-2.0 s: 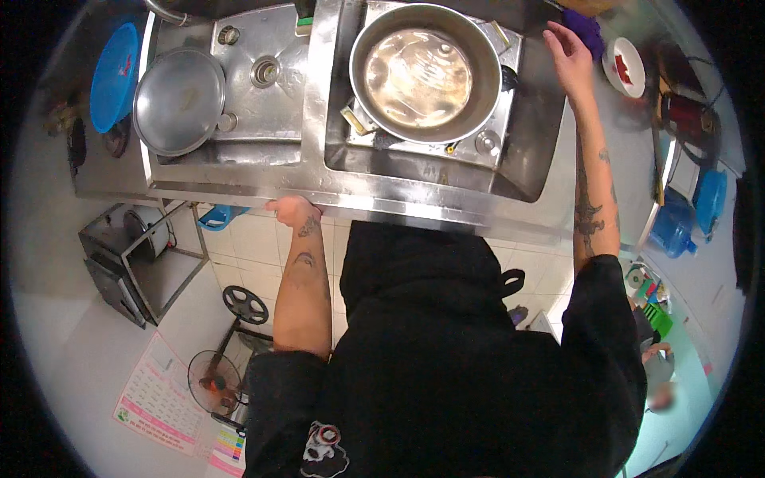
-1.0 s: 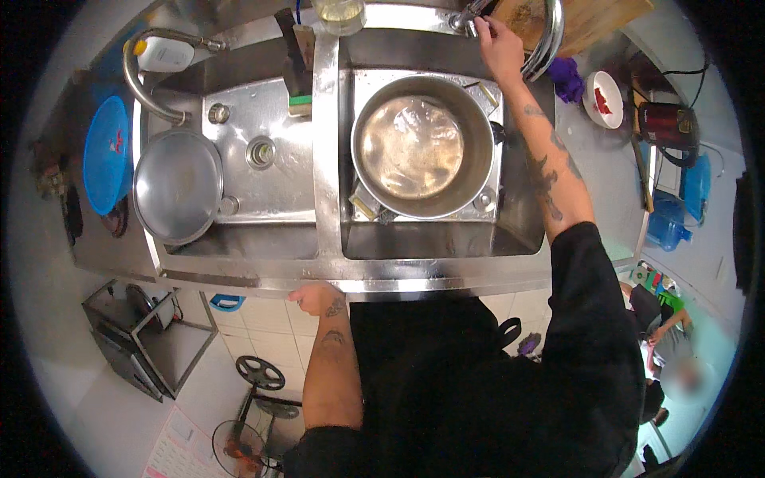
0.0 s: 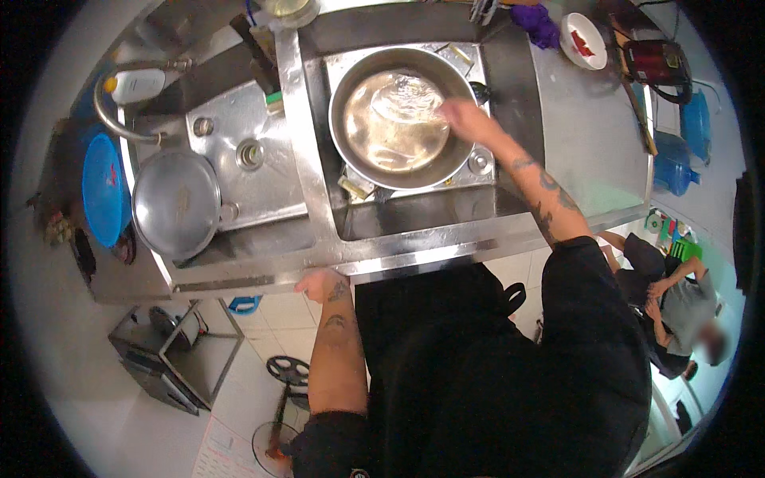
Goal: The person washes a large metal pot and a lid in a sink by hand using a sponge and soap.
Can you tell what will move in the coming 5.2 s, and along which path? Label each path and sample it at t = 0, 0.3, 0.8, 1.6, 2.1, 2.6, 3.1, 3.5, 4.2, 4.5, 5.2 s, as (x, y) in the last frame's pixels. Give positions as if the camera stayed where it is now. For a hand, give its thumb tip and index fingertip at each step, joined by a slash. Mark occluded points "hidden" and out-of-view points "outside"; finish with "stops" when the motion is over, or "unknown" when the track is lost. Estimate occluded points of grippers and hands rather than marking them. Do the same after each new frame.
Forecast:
left hand: (295, 291)/(319, 280) (295, 291)/(321, 282) (298, 289)/(323, 285) (296, 291)/(319, 281) (293, 286)/(315, 278) (293, 287)/(318, 277) (297, 290)/(320, 282) (296, 290)/(318, 281) (314, 263)/(307, 277) (307, 263)/(295, 263) (451, 250)/(440, 251)
right hand: (438, 111)/(443, 115) (389, 175)/(398, 166) (350, 112)/(350, 121) (427, 14)/(451, 0) (402, 41)/(397, 45) (436, 49)/(431, 63) (434, 56)/(427, 63) outside (413, 144)/(402, 126) (373, 214)/(371, 178) (534, 222)/(534, 202)

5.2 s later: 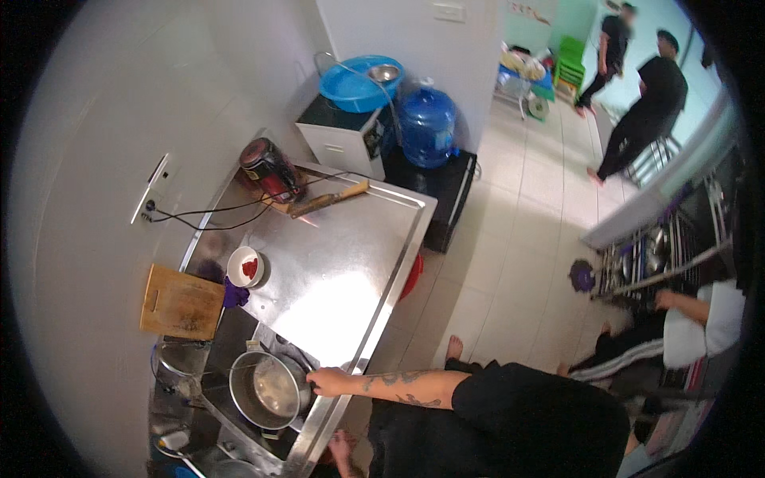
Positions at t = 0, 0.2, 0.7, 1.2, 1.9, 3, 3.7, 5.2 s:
left hand: (340, 428)/(345, 431) (300, 402)/(308, 407) (220, 337)/(214, 352) (211, 336)/(212, 341) (302, 409)/(298, 411) (484, 192)/(481, 192) (506, 194)/(503, 200) (577, 187)/(575, 191)
right hand: (317, 390)/(310, 380) (324, 375)/(320, 370) (310, 383)/(308, 381) (305, 375)/(303, 371) (298, 404)/(262, 377) (550, 223)/(553, 242) (574, 164)/(575, 171) (505, 125)/(503, 126)

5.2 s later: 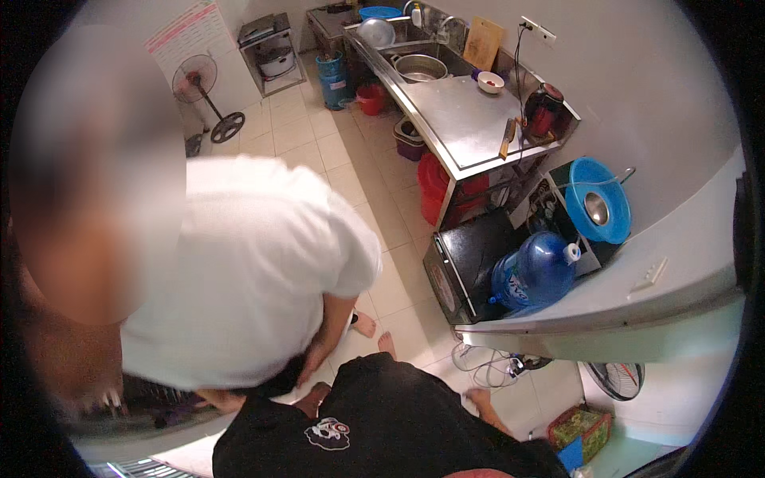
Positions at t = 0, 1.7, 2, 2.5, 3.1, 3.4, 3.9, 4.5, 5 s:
left hand: (330, 390)/(330, 388) (313, 105)/(310, 105) (368, 60)/(369, 60) outside (385, 42)/(391, 43) (332, 59)/(331, 60) (349, 59)/(346, 62) (363, 66)/(359, 69) (355, 60)/(349, 62)
right hand: (464, 396)/(464, 396) (391, 202)/(393, 206) (388, 177)/(390, 180) (373, 126)/(370, 128) (486, 87)/(491, 90) (483, 97)/(489, 100) (493, 92)/(497, 94) (488, 104)/(489, 106) (495, 91)/(495, 94)

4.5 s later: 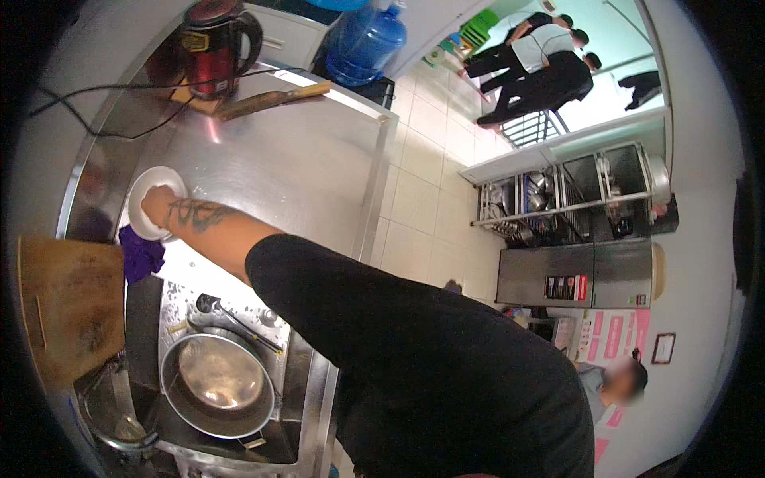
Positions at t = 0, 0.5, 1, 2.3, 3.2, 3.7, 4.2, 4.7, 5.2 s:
red scouring sponge: (159, 191) (157, 191) (217, 378) (234, 380) (202, 397) (192, 398) (200, 395) (232, 385) (250, 379)
chrome faucet lever: (121, 359) (121, 359) (121, 359) hidden (124, 350) (133, 350) (133, 347) (134, 349) (121, 379)
left hand: (309, 443)/(313, 441) (333, 453)/(341, 452) (316, 461)/(313, 457) (245, 464)/(242, 458) (130, 356)/(137, 357) (136, 358)/(146, 362) (136, 356)/(145, 359) (137, 355)/(143, 360) (122, 393)/(122, 388)
right hand: (158, 213)/(159, 211) (153, 191)/(153, 191) (191, 377)/(200, 372) (221, 384)/(231, 384) (179, 390)/(190, 390) (180, 400)/(183, 393) (185, 392)/(197, 393) (214, 381)/(229, 384) (237, 382)/(242, 379)

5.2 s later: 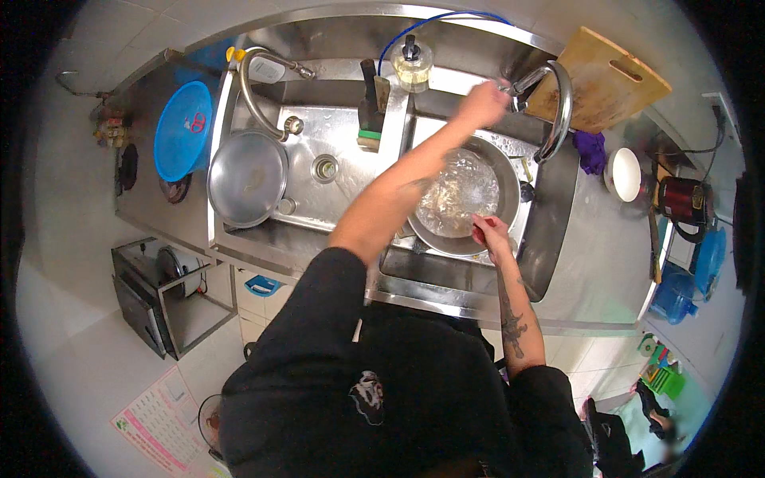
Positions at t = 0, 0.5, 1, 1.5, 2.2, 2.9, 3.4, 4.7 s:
red scouring sponge: (480, 231) (430, 79) (423, 68) (456, 134) (440, 202) (449, 191) (458, 188) (454, 175)
left hand: (501, 94)/(495, 91) (420, 28)/(407, 34) (418, 35)/(405, 44) (399, 48)/(393, 54) (405, 217)/(410, 207) (401, 215)/(405, 207) stops
right hand: (476, 216)/(477, 221) (404, 83)/(420, 82) (397, 66)/(414, 63) (443, 124)/(444, 121) (442, 195)/(447, 187) (445, 208)/(441, 187) (452, 200)/(459, 183) (456, 189)/(453, 172)

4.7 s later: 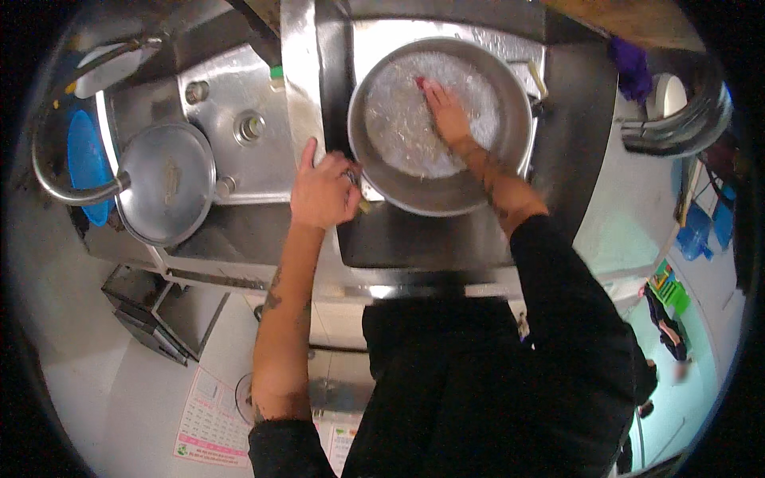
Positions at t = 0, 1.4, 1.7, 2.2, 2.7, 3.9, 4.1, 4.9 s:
red scouring sponge: (424, 86) (400, 142) (401, 151) (442, 139) (666, 107) (667, 113) stops
black ladle with metal handle: (537, 109) (537, 109) (537, 109) (537, 109) (537, 109) (533, 113) (527, 122) (502, 159)
right hand: (431, 110)/(422, 87) (400, 127)/(392, 139) (401, 154)/(407, 155) (443, 148)/(444, 145) (645, 97)/(644, 94) (521, 111)/(526, 98) (518, 142)/(521, 138) (503, 162)/(509, 164)

